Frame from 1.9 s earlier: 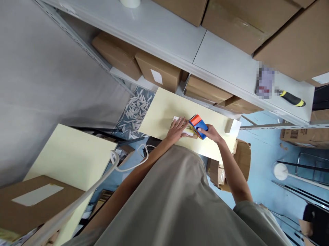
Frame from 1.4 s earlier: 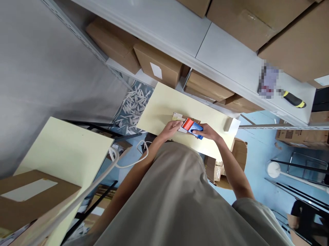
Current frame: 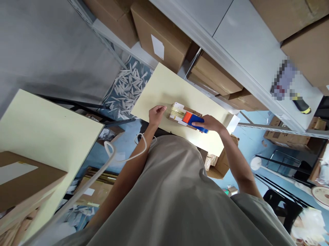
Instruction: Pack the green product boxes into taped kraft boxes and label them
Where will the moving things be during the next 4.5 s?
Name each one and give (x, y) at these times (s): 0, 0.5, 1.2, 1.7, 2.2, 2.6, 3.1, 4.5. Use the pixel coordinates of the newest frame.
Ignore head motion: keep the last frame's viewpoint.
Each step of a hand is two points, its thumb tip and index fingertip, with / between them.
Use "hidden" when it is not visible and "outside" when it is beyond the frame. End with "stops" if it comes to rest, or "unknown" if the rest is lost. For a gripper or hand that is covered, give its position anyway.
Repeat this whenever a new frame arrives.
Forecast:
orange and blue tape dispenser: (194, 121) (196, 122) (224, 134) (206, 127) (202, 129) (209, 131) (208, 132) (208, 129)
left hand: (166, 106)/(165, 108) (174, 104)/(169, 96) (179, 104)/(178, 104) (179, 104)/(178, 104) (178, 104)/(177, 103) (174, 107)/(172, 105) (178, 114)/(172, 111) (178, 142)/(179, 141)
right hand: (190, 125)/(197, 127) (190, 124)/(196, 125) (217, 137)/(227, 141) (201, 130)/(208, 128) (195, 129)/(198, 130) (205, 133)/(206, 132) (195, 119)/(192, 119) (204, 131)/(205, 129)

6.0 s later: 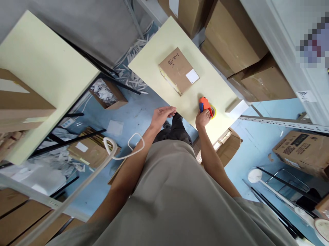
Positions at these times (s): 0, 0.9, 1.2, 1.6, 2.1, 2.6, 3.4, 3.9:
left hand: (175, 108)/(175, 110) (177, 115)/(177, 114) (177, 115)/(177, 114) (177, 113)/(177, 115) (178, 113)/(177, 112) (179, 111)/(178, 110) (177, 110)/(177, 109) (176, 109)/(177, 109)

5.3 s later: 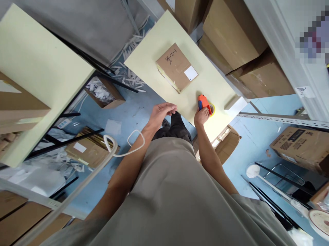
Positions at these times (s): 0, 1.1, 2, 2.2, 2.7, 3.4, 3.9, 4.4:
left hand: (175, 106)/(176, 108) (171, 109)/(181, 103) (177, 121)/(187, 106) (177, 120)/(184, 103) (178, 118)/(187, 105) (176, 112)/(190, 102) (177, 107)/(188, 100) (177, 106)/(187, 100)
right hand: (201, 109)/(203, 108) (200, 104)/(203, 102) (189, 110)/(186, 108) (190, 109)/(187, 107) (192, 109)/(189, 108) stops

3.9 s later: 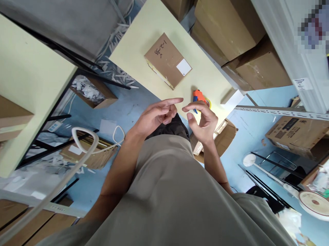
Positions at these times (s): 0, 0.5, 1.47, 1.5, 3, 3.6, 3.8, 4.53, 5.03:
orange and blue tape dispenser: (200, 99) (200, 99) (200, 99) (200, 99) (200, 99) (195, 97) (181, 97) (164, 115) (164, 121)
left hand: (170, 109)/(182, 100) (169, 108)/(181, 100) (158, 96)/(167, 87) (157, 95)/(167, 87) (164, 99)/(173, 90) (164, 102)/(170, 97) (173, 109)/(173, 104) (157, 98)/(162, 102) (162, 108)/(162, 107)
right hand: (187, 114)/(184, 111) (185, 112)/(183, 112) (182, 101)/(180, 106) (183, 101)/(180, 105) (195, 102)/(197, 102) (190, 102)/(192, 104) (184, 104)/(179, 105) (169, 124)/(169, 122) (171, 128)/(172, 121)

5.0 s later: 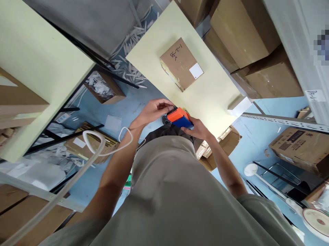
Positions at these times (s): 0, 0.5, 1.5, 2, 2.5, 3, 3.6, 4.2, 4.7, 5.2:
orange and blue tape dispenser: (180, 119) (180, 118) (197, 102) (184, 98) (210, 104) (190, 83) (198, 106) (190, 92) (203, 97) (205, 83)
small kraft box with white labels: (181, 64) (181, 64) (181, 64) (176, 58) (176, 58) (172, 61) (175, 63) (174, 67) (174, 73) (175, 72)
left hand: (174, 108)/(173, 107) (174, 110)/(172, 111) (176, 76)/(175, 77) (178, 65)/(169, 55) (175, 65)/(168, 55) (175, 62)/(172, 42) (192, 68)/(188, 56) (184, 89)/(189, 84) (182, 98)/(187, 94) (191, 93)/(194, 90)
right hand: (180, 128)/(180, 121) (180, 125)/(184, 123) (191, 107)/(195, 109) (177, 104)/(181, 105) (203, 107)/(205, 109) (186, 88)/(187, 85) (194, 110)/(196, 108) (186, 95)/(187, 94) (199, 100)/(202, 98) (206, 84)/(206, 90)

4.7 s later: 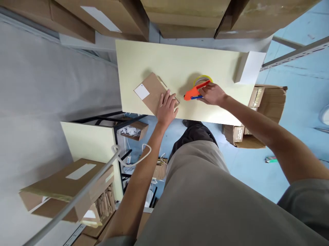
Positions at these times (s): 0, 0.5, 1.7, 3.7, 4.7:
orange and blue tape dispenser: (198, 90) (187, 81) outside stops
small kraft box with white labels: (156, 95) (153, 98) (149, 94) (169, 99) (200, 87)
left hand: (178, 109)/(180, 103) (180, 104)/(181, 98) (161, 82)/(164, 85) (161, 98)/(161, 95) (225, 74)/(221, 68)
right hand: (195, 98)/(198, 92) (186, 85)/(192, 89) (180, 27)/(174, 33) (183, 104)/(185, 105) (249, 70)/(247, 75)

